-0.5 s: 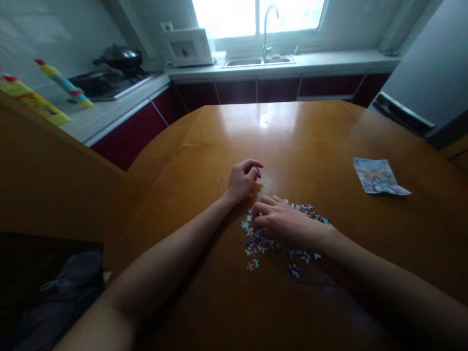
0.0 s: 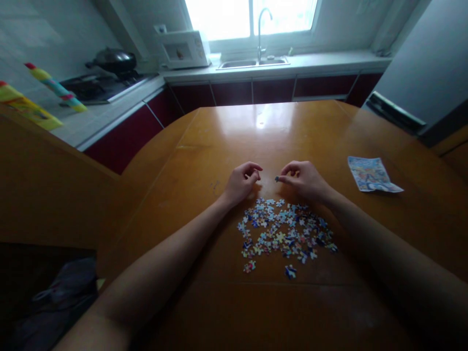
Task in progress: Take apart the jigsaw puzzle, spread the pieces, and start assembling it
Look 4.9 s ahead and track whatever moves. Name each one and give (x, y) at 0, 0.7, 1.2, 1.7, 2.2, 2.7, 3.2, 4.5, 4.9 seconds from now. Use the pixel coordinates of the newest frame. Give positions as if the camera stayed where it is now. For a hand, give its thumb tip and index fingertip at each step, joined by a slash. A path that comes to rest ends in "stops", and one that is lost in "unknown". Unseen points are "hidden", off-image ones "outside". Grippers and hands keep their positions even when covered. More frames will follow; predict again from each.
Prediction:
left hand: (257, 174)/(262, 171) (269, 184)/(270, 184) (265, 180)/(270, 181) (256, 180)/(262, 180) (255, 183)/(261, 183) (255, 183)/(260, 184) (263, 204)/(265, 205) (281, 172)/(276, 169) (279, 181)/(277, 174)
right hand: (276, 180)/(280, 181) (280, 180)/(279, 183) (283, 176)/(282, 182) (289, 173)/(286, 180) (292, 176)/(289, 181) (292, 176)/(289, 183) (290, 175)/(288, 183) (280, 172)/(279, 171) (281, 178)/(282, 180)

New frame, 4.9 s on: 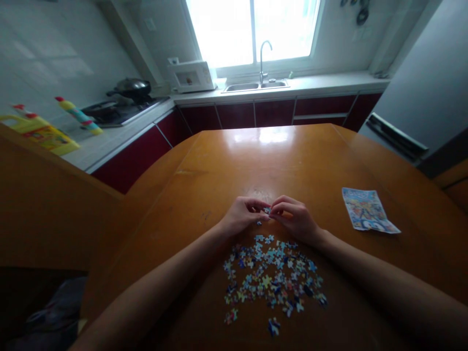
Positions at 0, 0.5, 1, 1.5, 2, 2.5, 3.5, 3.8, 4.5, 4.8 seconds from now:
light blue puzzle piece: (267, 210) (275, 204) (272, 205) (270, 210) stops
small blue puzzle piece: (259, 222) (246, 236) (246, 239) (246, 239) (246, 239) (246, 239) hidden hidden hidden hidden
left hand: (269, 216)/(269, 207) (244, 233)/(248, 234) (264, 215)/(264, 212) (263, 214)/(264, 214) (263, 213)/(264, 214) (263, 214)/(264, 214) (265, 215)/(271, 216) stops
right hand: (271, 215)/(272, 217) (278, 206)/(278, 208) (277, 208)/(276, 209) (274, 213)/(273, 216) (274, 213)/(270, 218) (282, 202)/(275, 205) (276, 212)/(271, 218) (276, 212)/(271, 218) (259, 247)/(264, 249) (261, 242)/(264, 246)

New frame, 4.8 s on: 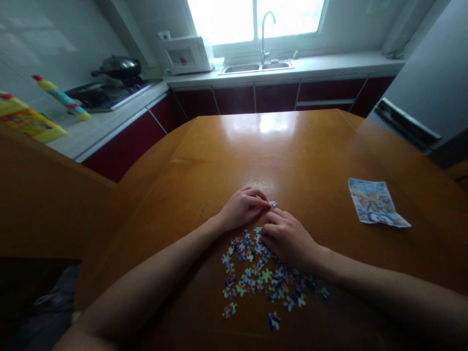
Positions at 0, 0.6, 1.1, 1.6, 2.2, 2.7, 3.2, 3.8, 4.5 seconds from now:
pale blue puzzle piece: hidden hidden (284, 193) (276, 202) stops
right hand: (261, 235)/(264, 240) (267, 232)/(265, 237) (284, 194)/(284, 195) (279, 201)/(276, 203) (277, 202)/(275, 205) (278, 203)/(277, 206) (279, 203)/(277, 206) (279, 203)/(278, 206) (281, 196)/(280, 200)

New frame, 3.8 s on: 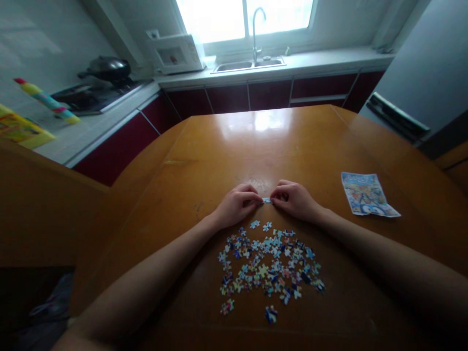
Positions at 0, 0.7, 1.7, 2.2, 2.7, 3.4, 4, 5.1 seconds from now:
blue and white puzzle piece: (254, 224) (254, 224) (254, 224) (254, 224) (254, 224) (256, 224) hidden (264, 202)
left hand: (261, 203)/(264, 204) (260, 202)/(264, 203) (260, 204)/(264, 205) (261, 207)/(265, 207) (256, 198)/(261, 200) (258, 225)/(261, 217) (259, 216)/(258, 216) (263, 207)/(262, 206)
right hand: (274, 199)/(273, 202) (275, 193)/(275, 196) (276, 192)/(275, 195) (276, 192)/(275, 195) (276, 193)/(276, 196) (276, 193)/(274, 196) (276, 192)/(273, 194) (269, 208)/(267, 210)

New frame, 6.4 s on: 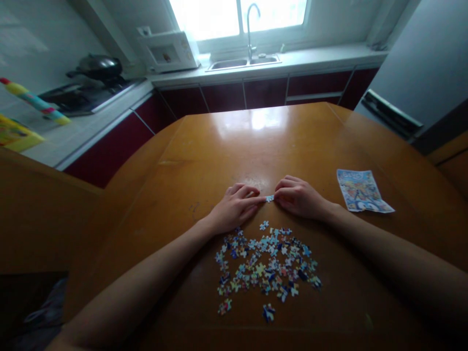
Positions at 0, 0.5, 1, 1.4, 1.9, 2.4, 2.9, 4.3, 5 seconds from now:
light blue puzzle piece: hidden hidden (253, 244) (253, 244) (253, 244) (253, 244) (253, 244) hidden (257, 208)
left hand: (257, 208)/(269, 201) (254, 205)/(265, 197) (249, 198)/(256, 193) (251, 199)/(256, 199) (252, 201)/(257, 202) (253, 201)/(257, 203) (258, 211)/(262, 210) (254, 198)/(258, 197) (261, 214)/(254, 208)
right hand: (279, 200)/(276, 204) (282, 194)/(276, 197) (283, 195)/(278, 201) (282, 195)/(278, 201) (282, 194)/(277, 200) (282, 195)/(277, 201) (282, 194)/(277, 200) (281, 194)/(274, 196) (262, 215)/(263, 212)

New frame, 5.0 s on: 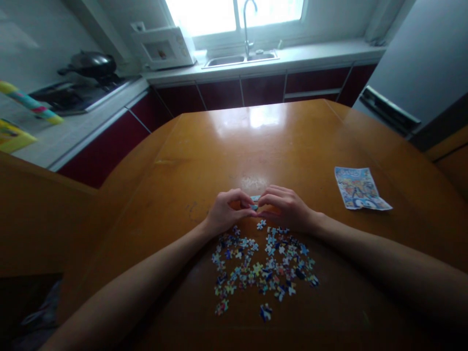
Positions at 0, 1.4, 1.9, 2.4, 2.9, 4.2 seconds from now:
light blue puzzle piece: (254, 207) (261, 198) (281, 194) (279, 196) (279, 196) (277, 192)
left hand: (258, 213)/(251, 207) (256, 208)/(257, 202) (258, 208)/(266, 202) (261, 214)/(270, 202) (251, 197)/(260, 191) (250, 198)/(248, 199)
right hand: (259, 215)/(260, 211) (269, 204)/(266, 206) (285, 196)/(281, 198) (283, 198)/(280, 201) (285, 194)/(282, 195) (282, 194)/(283, 195)

